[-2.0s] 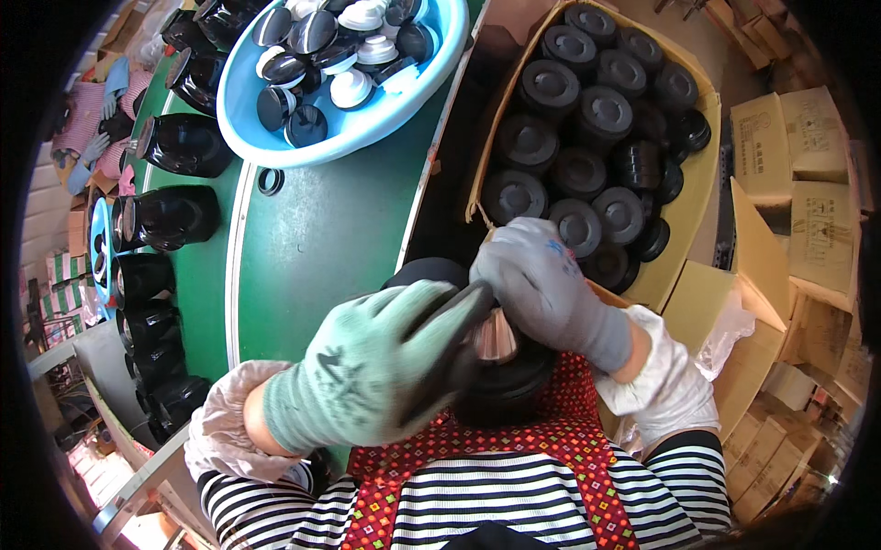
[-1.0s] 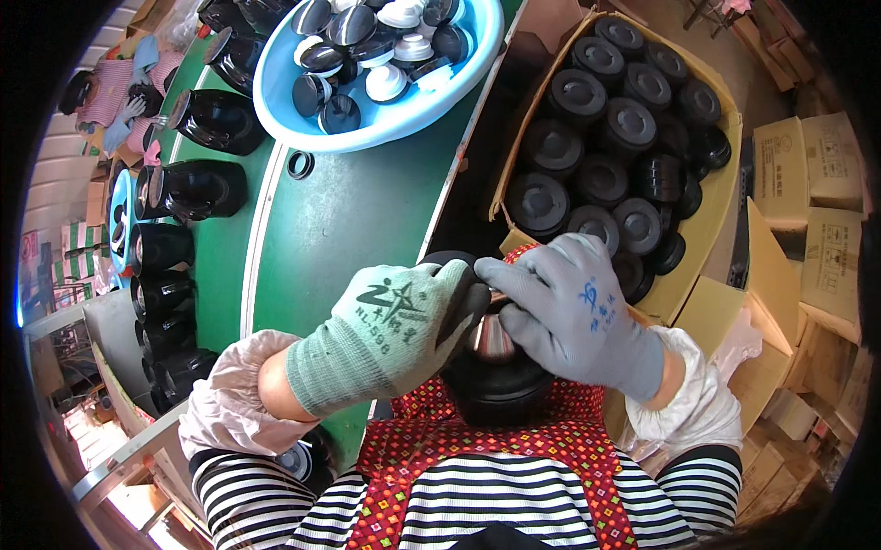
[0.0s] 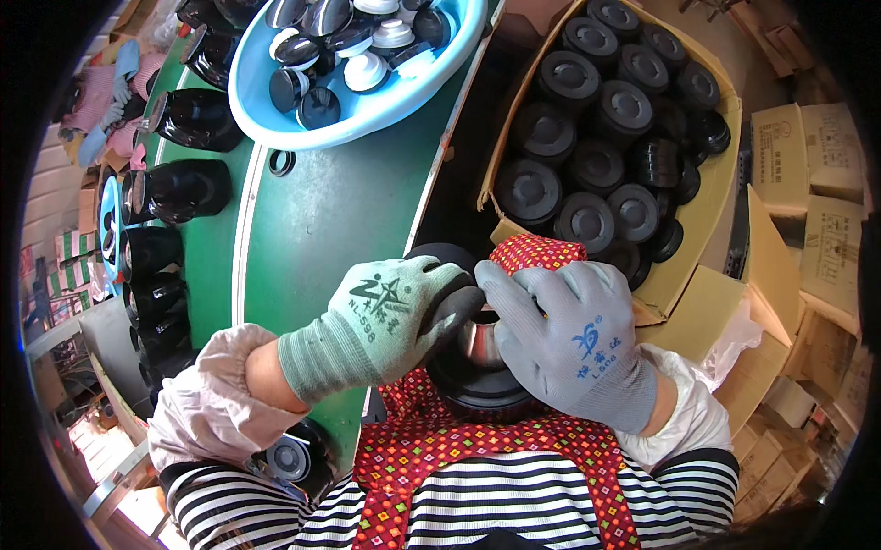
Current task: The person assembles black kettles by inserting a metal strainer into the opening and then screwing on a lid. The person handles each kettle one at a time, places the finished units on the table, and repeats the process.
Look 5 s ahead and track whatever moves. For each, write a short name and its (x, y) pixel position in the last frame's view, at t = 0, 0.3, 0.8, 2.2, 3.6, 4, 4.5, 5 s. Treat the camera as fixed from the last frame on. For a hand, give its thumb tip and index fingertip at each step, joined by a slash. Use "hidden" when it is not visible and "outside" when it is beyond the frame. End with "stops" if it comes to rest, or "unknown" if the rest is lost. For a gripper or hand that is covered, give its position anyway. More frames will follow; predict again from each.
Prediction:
metal T-handle wrench: (482, 330) (471, 313) (514, 321) hidden (497, 300) (496, 298) (328, 218) (270, 325)
left hand: (454, 314)/(460, 283) (450, 291)/(463, 266) (483, 341)/(493, 294) (483, 348)/(521, 285) (460, 345)/(479, 255) (445, 327)/(481, 254) (319, 252)/(314, 214) (295, 334)/(253, 322)
right hand: (514, 321)/(496, 264) (494, 329)/(498, 277) (544, 311)/(549, 291) (506, 327)/(506, 280) (486, 350)/(512, 294) (476, 350)/(523, 298) (533, 369)/(553, 270) (508, 343)/(517, 274)

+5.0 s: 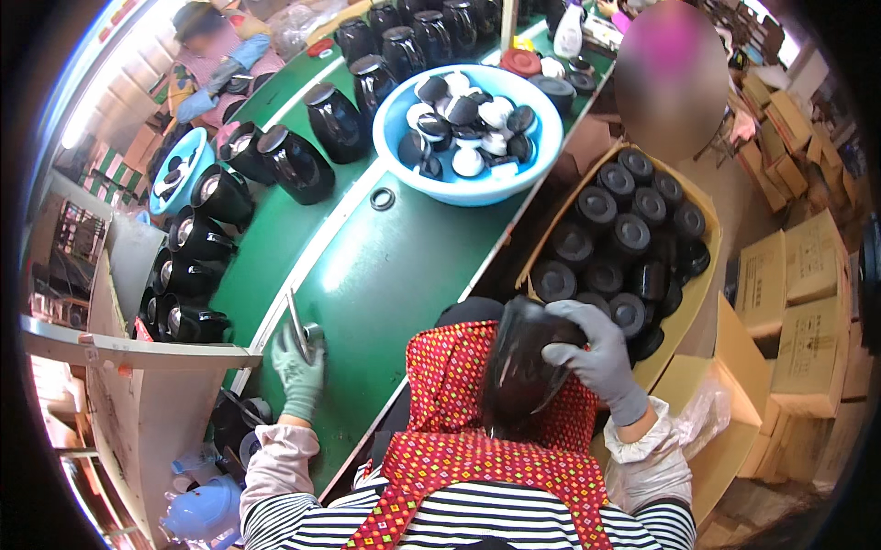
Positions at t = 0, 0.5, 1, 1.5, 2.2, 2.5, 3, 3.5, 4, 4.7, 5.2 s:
black kettle: (527, 366) (422, 288) (387, 282) (393, 282) (397, 311) (391, 311) (390, 311) (388, 310) (337, 265) (267, 198) (267, 198)
black kettle: (195, 324) (195, 324) (195, 324) (195, 324) (195, 324) (195, 324) (195, 324) (195, 324) (195, 324) (195, 324) (203, 285)
black and white screw lid: hidden hidden hidden (484, 147) (414, 309) (418, 301) (402, 303) (404, 293) (309, 226) (239, 175) (239, 175)
left hand: (321, 348)/(287, 321) (364, 333)/(362, 316) (385, 321)/(365, 309) (397, 312)/(380, 305) (446, 340)/(425, 320) (445, 337)/(426, 320) (439, 337)/(420, 317) (436, 327)/(418, 303) (337, 283)/(324, 267) (248, 237)/(209, 249) (247, 286)/(213, 279)
right hand: (545, 351)/(555, 310) (468, 253)/(461, 252) (495, 185)/(512, 168) (480, 165)/(501, 127) (476, 331)/(436, 285) (446, 309)/(452, 248) (469, 334)/(426, 278) (438, 313)/(423, 254) (424, 270)/(406, 245) (428, 324)/(432, 292) (423, 318)/(416, 292)

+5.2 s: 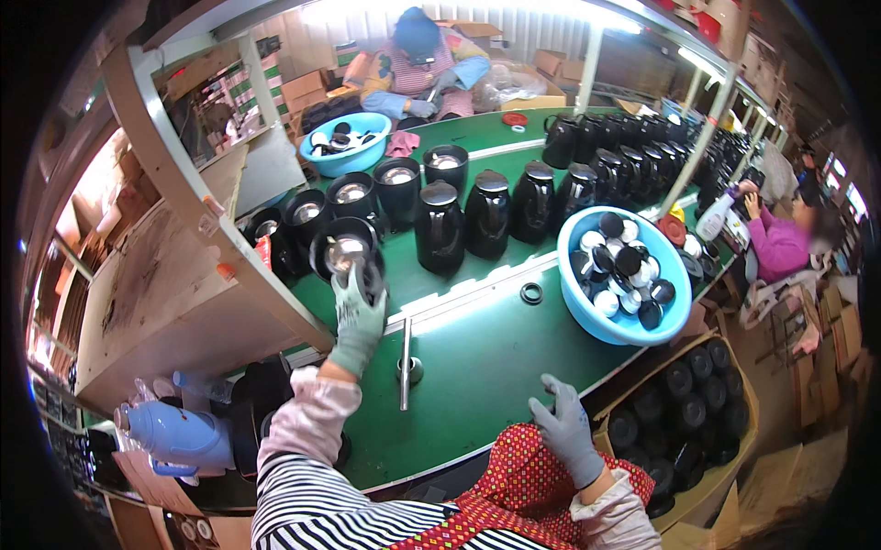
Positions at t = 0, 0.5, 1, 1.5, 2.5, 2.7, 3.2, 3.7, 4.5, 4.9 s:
black kettle: (348, 258) (604, 427) (600, 472) (565, 446) (586, 468) (585, 469) (582, 469) (597, 480) (579, 509) (589, 490)
black round kettle base: hidden hidden (679, 497) (648, 479) (648, 485) (649, 486) (650, 497) (657, 513) (620, 529) (650, 515)
left hand: (382, 288)/(353, 259) (533, 466)/(572, 445) (567, 468)/(567, 420) (537, 453)/(529, 422) (544, 488)/(570, 457) (536, 485)/(564, 454) (538, 447)/(548, 413) (550, 430)/(563, 418) (554, 481)/(581, 460) (544, 452)/(558, 428)
right hand: (531, 407)/(538, 384) (607, 427)/(596, 403) (617, 491)/(608, 465) (626, 495)/(648, 457) (623, 534)/(661, 455) (630, 527)/(663, 452) (671, 518)/(671, 448) (642, 503)/(665, 461) (624, 493)/(612, 465) (650, 503)/(651, 465)

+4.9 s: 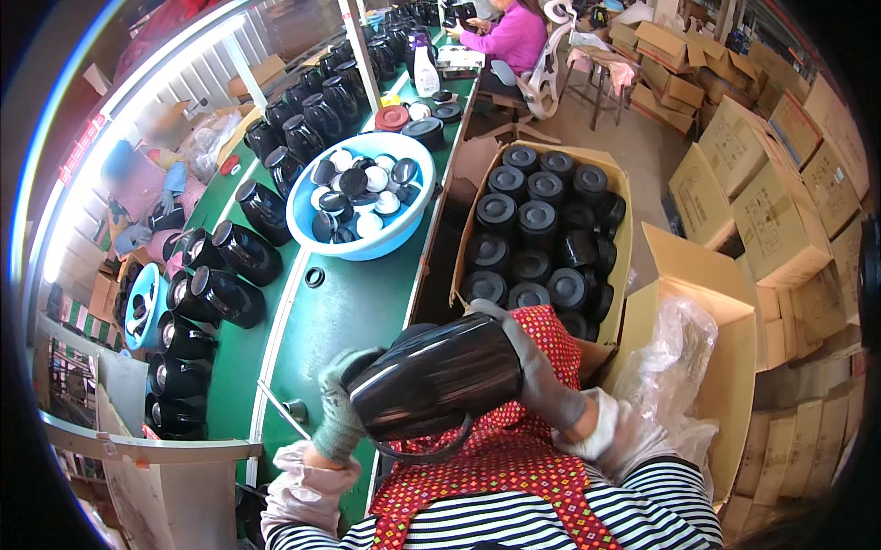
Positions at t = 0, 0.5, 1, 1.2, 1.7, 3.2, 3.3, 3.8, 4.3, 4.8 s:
metal T-handle wrench: (289, 411) (289, 411) (289, 411) (289, 411) (289, 411) (288, 410) (292, 401) (434, 291) (456, 289) (442, 314)
black kettle: (432, 381) (425, 397) (430, 372) (416, 379) (416, 373) (473, 385) (469, 382) (478, 339) stops
black round kettle base: (513, 353) (491, 381) (508, 351) hidden hidden (466, 346) (463, 349) (469, 317) stops
left hand: (392, 380)/(390, 352) (415, 384)/(441, 380) (366, 365)/(367, 350) (381, 360)/(374, 324) (438, 435)/(417, 363) (309, 420)/(281, 408) (306, 411)/(291, 399) (416, 318)/(417, 282) (451, 311)/(451, 264) (417, 339)/(427, 317)
right hand: (509, 341)/(481, 310) (499, 450)/(458, 369) (506, 338)/(484, 309) (466, 363)/(450, 316) (473, 387)/(418, 369) (485, 341)/(485, 340) (485, 338)/(480, 344) (435, 281)/(435, 278) (457, 295)/(467, 298) (458, 317)/(449, 291)

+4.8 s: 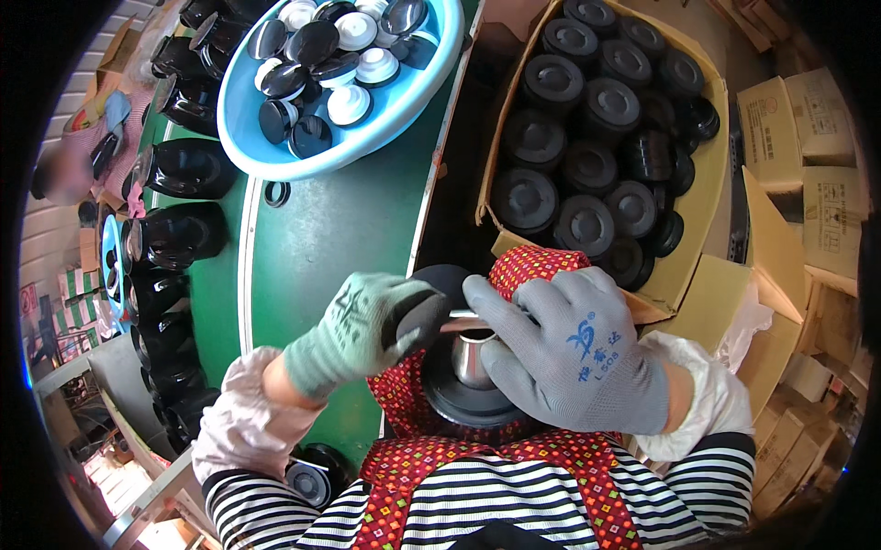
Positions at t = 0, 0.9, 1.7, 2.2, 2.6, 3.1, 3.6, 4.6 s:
metal T-handle wrench: (471, 338) hidden (520, 320) (368, 296) (273, 343) stops
black kettle: (471, 389) (471, 389) (471, 389) (471, 389) (498, 399) (414, 277) (340, 271) (345, 304)
black round kettle base: (468, 382) (468, 382) (468, 382) (468, 382) (498, 355) (465, 243) hidden hidden
black and white screw lid: hidden hidden hidden hidden hidden (293, 144) (327, 122) (363, 302)
left hand: (425, 338)/(441, 296) (550, 394)/(598, 333) (487, 455)/(493, 433) (397, 298)/(383, 238) (297, 308)/(276, 282) (414, 385)/(366, 331) (354, 331)/(339, 308) (397, 337)/(372, 315)
right hand: (497, 343)/(485, 288) (410, 318)/(391, 337) (505, 295)/(507, 279) (557, 303)/(537, 254) (537, 395)/(527, 313) (488, 186)/(455, 198) (316, 145)/(337, 110) (435, 308)/(336, 283)

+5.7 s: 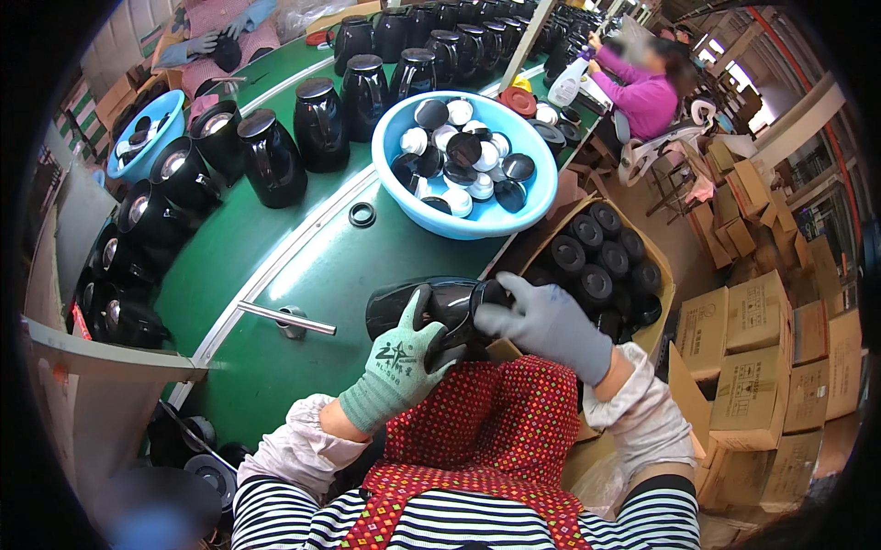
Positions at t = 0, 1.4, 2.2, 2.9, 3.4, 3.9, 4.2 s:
black kettle: (424, 318) (229, 211) (226, 199) stops
black kettle: (186, 176) (186, 176) (154, 219) (363, 307) (479, 380) (374, 356) (391, 341)
black and white screw lid: (489, 311) (208, 172) (203, 166) stops
left hand: (454, 357)/(444, 333) (230, 218)/(198, 216) (162, 225)/(148, 220) (355, 389)/(369, 362) (439, 379)/(466, 351) (382, 338)/(416, 331) (376, 346)/(404, 333)
right hand: (483, 324)/(499, 282) (420, 345)/(422, 309) (409, 350)/(415, 321) (380, 293)/(375, 273) (560, 380)/(486, 313) (537, 255)/(536, 259) (511, 354)/(508, 311)

